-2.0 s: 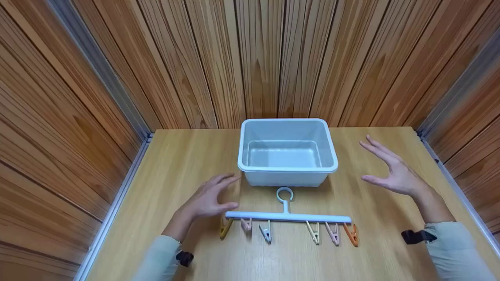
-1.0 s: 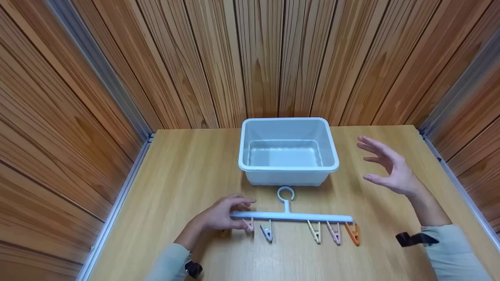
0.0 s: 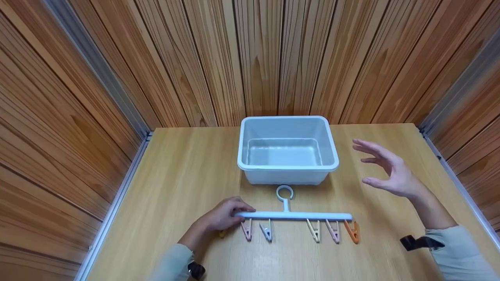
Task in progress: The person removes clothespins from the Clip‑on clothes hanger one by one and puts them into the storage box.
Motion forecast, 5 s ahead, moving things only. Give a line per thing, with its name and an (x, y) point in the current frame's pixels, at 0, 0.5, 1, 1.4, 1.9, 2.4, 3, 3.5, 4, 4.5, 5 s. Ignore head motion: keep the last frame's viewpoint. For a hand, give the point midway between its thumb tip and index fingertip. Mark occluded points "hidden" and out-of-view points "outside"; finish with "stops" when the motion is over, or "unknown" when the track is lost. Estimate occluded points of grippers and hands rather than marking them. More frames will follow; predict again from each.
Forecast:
light blue clip-on clothes hanger: (287, 215) (285, 215) (284, 216) (284, 217) (280, 214) (276, 207) (269, 193) (261, 181) (256, 166) (258, 159) (263, 160)
orange clothespin: (353, 232) (352, 232) (352, 234) (353, 235) (341, 223) (341, 214) (339, 195) (335, 176) (329, 158) (330, 146) (336, 149)
pink clothespin: (334, 232) (333, 232) (332, 234) (331, 236) (323, 227) (321, 217) (318, 199) (314, 183) (307, 163) (309, 154) (315, 156)
left hand: (254, 215) (254, 215) (252, 215) (251, 214) (245, 214) (241, 209) (234, 200) (226, 191) (221, 182) (223, 176) (230, 178)
right hand: (364, 163) (363, 163) (363, 172) (364, 173) (367, 169) (366, 169) (366, 165) (358, 165) (350, 163) (343, 157) (342, 152)

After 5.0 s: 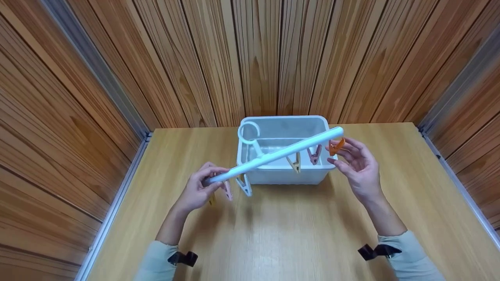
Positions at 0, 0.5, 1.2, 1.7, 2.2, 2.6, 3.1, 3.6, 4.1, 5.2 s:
light blue clip-on clothes hanger: (262, 160) (263, 162) (264, 164) (261, 164) (258, 165) (254, 165) (253, 166) (255, 168) (254, 167) (251, 167)
orange clothespin: (335, 148) (335, 152) (336, 152) (333, 152) (332, 161) (331, 164) (327, 161) (326, 159) (326, 157) (326, 166)
pink clothespin: (314, 155) (314, 158) (315, 159) (312, 162) (308, 164) (304, 164) (300, 164) stops
right hand: (341, 151) (340, 151) (340, 152) (338, 152) (338, 158) (338, 165) (334, 167) (334, 166) (333, 165) (329, 169)

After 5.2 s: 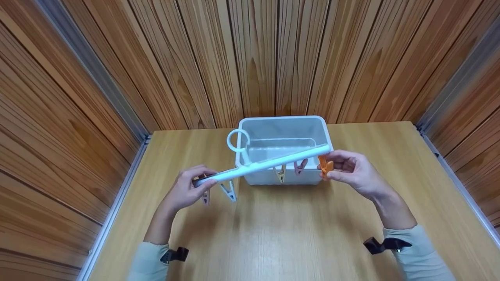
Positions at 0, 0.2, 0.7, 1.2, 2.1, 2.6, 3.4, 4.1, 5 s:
light blue clip-on clothes hanger: (250, 168) (249, 169) (249, 168) (249, 166) (251, 165) (251, 165) (244, 157) (238, 151) (232, 149)
orange clothespin: (325, 166) (326, 169) (323, 166) (320, 158) (318, 154) (318, 154) (318, 151) (312, 136) (301, 130)
pink clothespin: (300, 167) (300, 168) (298, 166) (296, 158) (295, 160) (296, 161) (293, 147) (285, 134) (276, 130)
left hand: (221, 179) (221, 178) (221, 179) (222, 177) (224, 179) (225, 180) (219, 175) (215, 171) (210, 172)
right hand: (327, 169) (328, 171) (327, 169) (326, 162) (322, 157) (321, 156) (323, 155) (316, 140) (304, 133)

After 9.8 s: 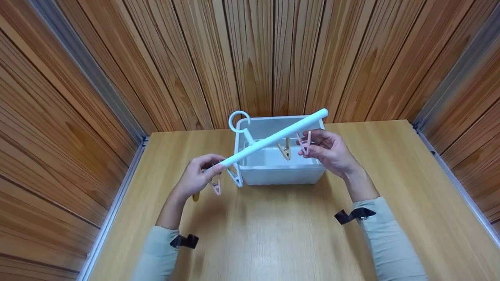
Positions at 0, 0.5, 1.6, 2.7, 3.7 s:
pink clothespin: (305, 144) (304, 145) (306, 148) (306, 148) (301, 154)
left hand: (229, 164) (228, 163) (231, 167) (231, 167) (220, 159)
right hand: (310, 141) (308, 142) (307, 147) (307, 148) (302, 152)

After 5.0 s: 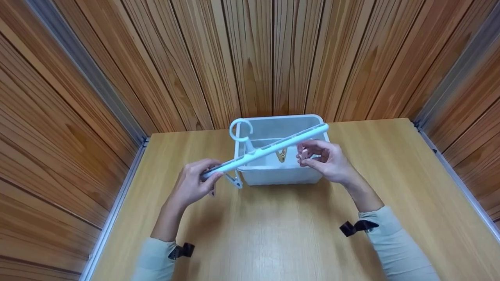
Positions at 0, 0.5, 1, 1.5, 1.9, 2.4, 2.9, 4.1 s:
light blue clip-on clothes hanger: (253, 155) (253, 161) (258, 166) (260, 164) (256, 164) (256, 164) (252, 163) (247, 162)
pink clothespin: (303, 155) (305, 162) (312, 170) (313, 168) (309, 169) (309, 168) (305, 166) (296, 164)
left hand: (227, 170) (226, 176) (230, 179) (231, 178) (228, 177) (228, 177) (223, 175) (218, 176)
right hand: (303, 155) (306, 163) (312, 169) (314, 165) (310, 168) (309, 168) (305, 168) (297, 168)

